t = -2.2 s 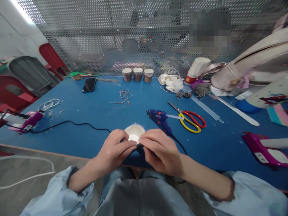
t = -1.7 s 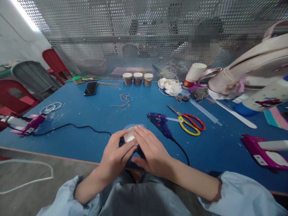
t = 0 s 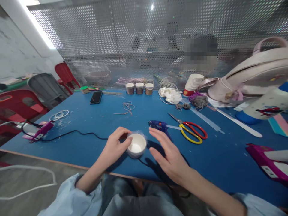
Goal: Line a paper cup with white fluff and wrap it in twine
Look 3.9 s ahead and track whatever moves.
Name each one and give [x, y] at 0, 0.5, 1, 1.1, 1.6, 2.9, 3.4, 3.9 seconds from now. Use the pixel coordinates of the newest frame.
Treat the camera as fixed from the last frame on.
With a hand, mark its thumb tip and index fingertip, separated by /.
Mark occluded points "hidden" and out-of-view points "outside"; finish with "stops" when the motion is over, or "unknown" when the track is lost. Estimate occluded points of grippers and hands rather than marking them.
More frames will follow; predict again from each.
blue hot glue gun: [159, 126] [161, 127] [167, 131] [162, 145] [150, 155] [146, 155] [171, 144] [175, 135]
left hand: [130, 137]/[132, 135] [131, 141]/[135, 140] [134, 150]/[136, 143] [134, 152]/[137, 142] [134, 152]/[137, 143] [131, 149]/[134, 145] [132, 144]/[131, 134] [134, 135]/[135, 128]
right hand: [151, 148]/[148, 134] [160, 132]/[160, 128] [161, 136]/[161, 135] [160, 149]/[158, 146] [154, 159]/[150, 158] [149, 159]/[150, 160] [160, 146]/[162, 147] [165, 138]/[168, 140]

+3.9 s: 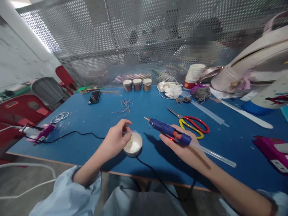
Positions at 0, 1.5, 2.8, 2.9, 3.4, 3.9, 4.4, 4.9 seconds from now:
white paper cup with twine wrap: [133, 145] [130, 146] [132, 146] [132, 146] [132, 137] [134, 134] stops
blue hot glue gun: [171, 132] [170, 134] [166, 129] [165, 126] [163, 119] [162, 122] stops
left hand: [130, 134]/[132, 126] [125, 135]/[127, 127] [122, 129]/[124, 128] [122, 133]/[122, 129] [133, 148]/[127, 123] [134, 144]/[135, 120] [133, 145]/[133, 120] [132, 134]/[138, 131]
right hand: [161, 135]/[164, 137] [163, 137]/[164, 138] [161, 134]/[166, 137] [160, 130]/[165, 133] [163, 123]/[164, 124] [143, 141]/[133, 137] [135, 141]/[132, 125] [140, 131]/[134, 122]

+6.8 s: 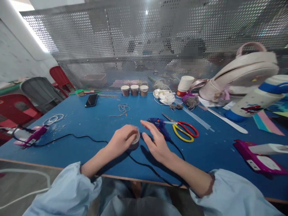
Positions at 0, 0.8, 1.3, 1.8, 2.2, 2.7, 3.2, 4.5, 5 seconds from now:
left hand: [135, 133]/[139, 132] [132, 139]/[139, 134] [132, 140]/[138, 130] [138, 142]/[138, 129] [138, 141]/[138, 130] [130, 145]/[132, 131] [121, 143]/[124, 142] [144, 143]/[141, 127] [134, 138]/[133, 126]
right hand: [143, 134]/[139, 123] [137, 142]/[138, 144] [139, 139]/[135, 131] [139, 138]/[135, 130] [141, 130]/[138, 121] [128, 141]/[128, 125] [130, 141]/[127, 127] [129, 142]/[124, 129] [129, 146]/[127, 128]

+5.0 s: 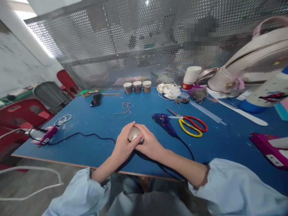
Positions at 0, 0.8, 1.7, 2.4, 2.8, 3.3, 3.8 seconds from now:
white paper cup with twine wrap: [135, 136] [135, 136] [134, 136] [134, 136] [135, 126] [139, 126] [143, 133]
blue hot glue gun: [164, 122] [164, 122] [164, 122] [164, 122] [163, 121] [169, 118] [162, 145]
left hand: [139, 135]/[136, 123] [145, 143]/[137, 127] [142, 146]/[136, 128] [141, 145]/[136, 128] [142, 134]/[135, 120] [145, 133]/[139, 120] [148, 146]/[146, 127]
right hand: [133, 143]/[131, 125] [132, 147]/[134, 130] [133, 147]/[134, 132] [138, 148]/[139, 131] [168, 125]/[171, 125] [162, 121]/[163, 124] [160, 141]/[161, 145]

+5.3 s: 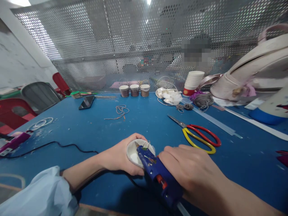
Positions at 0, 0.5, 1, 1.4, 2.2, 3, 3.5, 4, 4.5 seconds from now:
blue hot glue gun: [158, 174] [157, 177] [159, 173] [174, 165] [153, 136] hidden hidden hidden [152, 134]
left hand: [144, 178]/[146, 145] [142, 180]/[146, 146] [144, 179]/[145, 145] [144, 177]/[145, 144] [141, 178]/[143, 144] [139, 176]/[144, 143] [139, 173]/[142, 146] [137, 172]/[142, 144] [138, 170]/[141, 140]
right hand: [163, 162]/[166, 171] [160, 166]/[165, 173] [164, 165]/[168, 173] [172, 161]/[173, 168] [156, 139]/[154, 131] [140, 140]/[138, 141] [130, 140]/[137, 139] [126, 143]/[136, 139] [153, 136]/[160, 139]

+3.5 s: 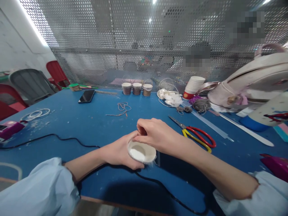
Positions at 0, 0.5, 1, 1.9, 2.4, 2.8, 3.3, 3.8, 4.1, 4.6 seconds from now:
white paper cup with twine wrap: [142, 151] [141, 151] [140, 147] [137, 137] [140, 145] [139, 145] [140, 145] [141, 144] [142, 147] [141, 147]
blue hot glue gun: hidden hidden [157, 133] [174, 131] [160, 163] [158, 162] [156, 162] [176, 149] [158, 118] [144, 120]
left hand: [144, 169]/[147, 144] [142, 168]/[147, 142] [143, 166]/[145, 138] [145, 150]/[139, 128] [145, 160]/[146, 134] [147, 162]/[146, 135] [146, 163]/[146, 136] [147, 161]/[144, 134] [147, 165]/[145, 137] [145, 163]/[147, 138]
right hand: [136, 137]/[143, 137] [131, 140]/[141, 137] [159, 134]/[165, 138] [171, 137]/[170, 135] [163, 152]/[164, 157] [166, 146]/[165, 157] [166, 148]/[166, 158] [167, 147]/[169, 149] [145, 133]/[155, 125] [140, 132]/[147, 126]

